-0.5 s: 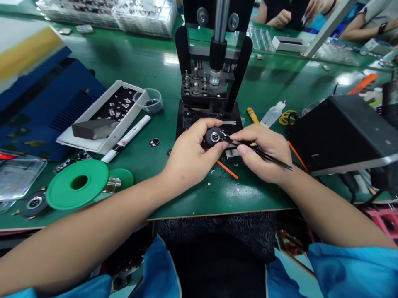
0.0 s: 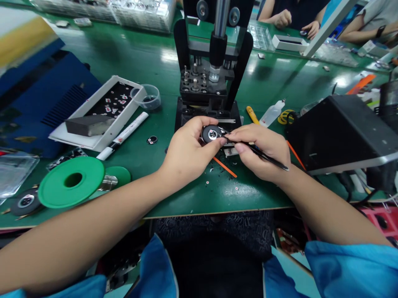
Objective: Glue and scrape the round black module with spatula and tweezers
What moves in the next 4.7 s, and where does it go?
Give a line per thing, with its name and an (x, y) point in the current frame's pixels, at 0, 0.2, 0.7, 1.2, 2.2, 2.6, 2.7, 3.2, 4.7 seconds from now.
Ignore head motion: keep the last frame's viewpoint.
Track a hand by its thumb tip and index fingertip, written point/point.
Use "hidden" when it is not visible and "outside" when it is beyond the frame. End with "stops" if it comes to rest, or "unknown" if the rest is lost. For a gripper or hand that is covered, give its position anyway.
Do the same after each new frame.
left hand: (224, 142)/(217, 124) (222, 140)/(217, 122) (219, 139)/(219, 122) (220, 138)/(216, 120) (217, 138)/(215, 119) (218, 137)/(216, 118) (217, 137)/(216, 118) (215, 138)/(219, 118) (221, 139)/(219, 120)

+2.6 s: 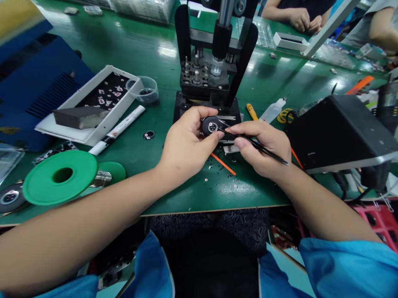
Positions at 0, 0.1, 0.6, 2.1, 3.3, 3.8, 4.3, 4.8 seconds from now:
right hand: (235, 142)/(225, 135) (234, 142)/(225, 135) (233, 143)/(226, 137) (233, 144)/(225, 142) (233, 142)/(227, 136) (231, 144)/(221, 141) (232, 144)/(224, 136) (232, 142)/(226, 137)

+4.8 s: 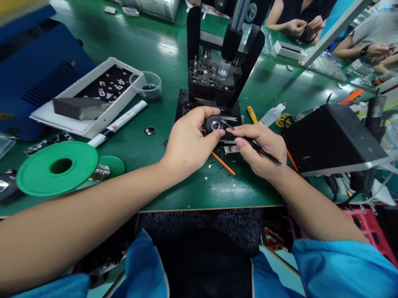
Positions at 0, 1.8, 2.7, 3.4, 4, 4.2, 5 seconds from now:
round black module: (215, 125) (219, 128) (220, 131) (223, 134) (224, 135) stops
black tweezers: (252, 144) (319, 101) hidden (253, 133) (257, 131) (256, 133) (256, 135)
small translucent glue bottle: (272, 116) (272, 116) (267, 108) (246, 124) stops
left hand: (218, 132)/(221, 112) (230, 143)/(223, 117) (228, 145)/(225, 122) (232, 151)/(228, 126) (232, 148)/(229, 126) (234, 149)/(230, 127) (236, 150)/(232, 129)
right hand: (234, 142)/(229, 136) (296, 100)/(302, 83) (259, 119)/(257, 97) (256, 126)/(237, 115) (257, 125)/(238, 113) (258, 124)/(238, 114) (262, 123)/(237, 115)

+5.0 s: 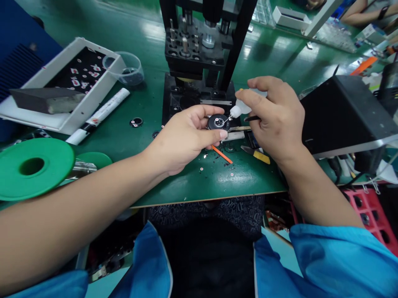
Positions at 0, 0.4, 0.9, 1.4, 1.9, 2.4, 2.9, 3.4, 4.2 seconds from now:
round black module: (218, 123) (219, 123) (218, 120) (213, 121) (214, 123) (212, 123) (205, 118) stops
black tweezers: (252, 118) (253, 118) (267, 103) (280, 89) (279, 88) (318, 95) (270, 104) (261, 124) (254, 133)
small translucent glue bottle: (244, 106) (244, 105) (249, 98) (261, 91) (268, 95) stops
left hand: (231, 137)/(226, 113) (232, 139)/(226, 113) (230, 136)/(227, 108) (225, 136)/(220, 115) (223, 140)/(220, 115) (224, 140)/(219, 117) (215, 131)/(212, 111) (216, 129)/(212, 111) (214, 124)/(214, 107)
right hand: (259, 104)/(231, 97) (260, 104)/(231, 96) (246, 105)/(241, 86) (247, 95)/(256, 88) (260, 98)/(273, 87) (261, 74)/(261, 81) (273, 89)/(250, 100) (237, 126)/(233, 116) (232, 132)/(220, 130)

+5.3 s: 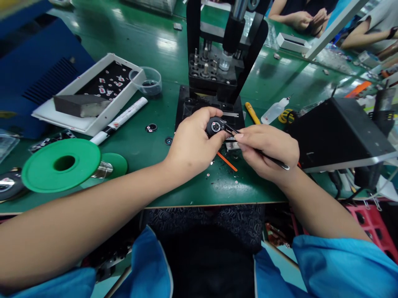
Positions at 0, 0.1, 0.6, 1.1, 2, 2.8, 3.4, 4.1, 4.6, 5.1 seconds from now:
round black module: (215, 127) (215, 126) (215, 127) (215, 125) (214, 125) (214, 124) (217, 125) (213, 125) (216, 133) (216, 137)
black tweezers: (257, 149) (256, 150) (252, 151) (256, 150) (253, 151) (251, 151) (282, 133) hidden hidden hidden
thin metal spatula: (243, 139) (243, 139) (243, 139) (243, 139) (243, 139) (243, 139) (243, 139) (231, 140) (234, 141) (234, 136)
left hand: (220, 133)/(224, 118) (219, 134)/(223, 118) (219, 135)/(223, 119) (219, 132)/(223, 114) (221, 133)/(222, 115) (224, 132)/(221, 115) (228, 135)/(223, 114) (226, 138)/(217, 114) (225, 145)/(222, 127) (218, 148)/(223, 130)
right hand: (238, 144)/(230, 147) (237, 146)/(229, 147) (237, 147)/(230, 147) (237, 146)/(231, 146) (236, 147)/(230, 146) (237, 148)/(230, 146) (263, 129)/(258, 119) (232, 150)/(240, 152) (241, 139)/(241, 142) (244, 138)/(239, 139)

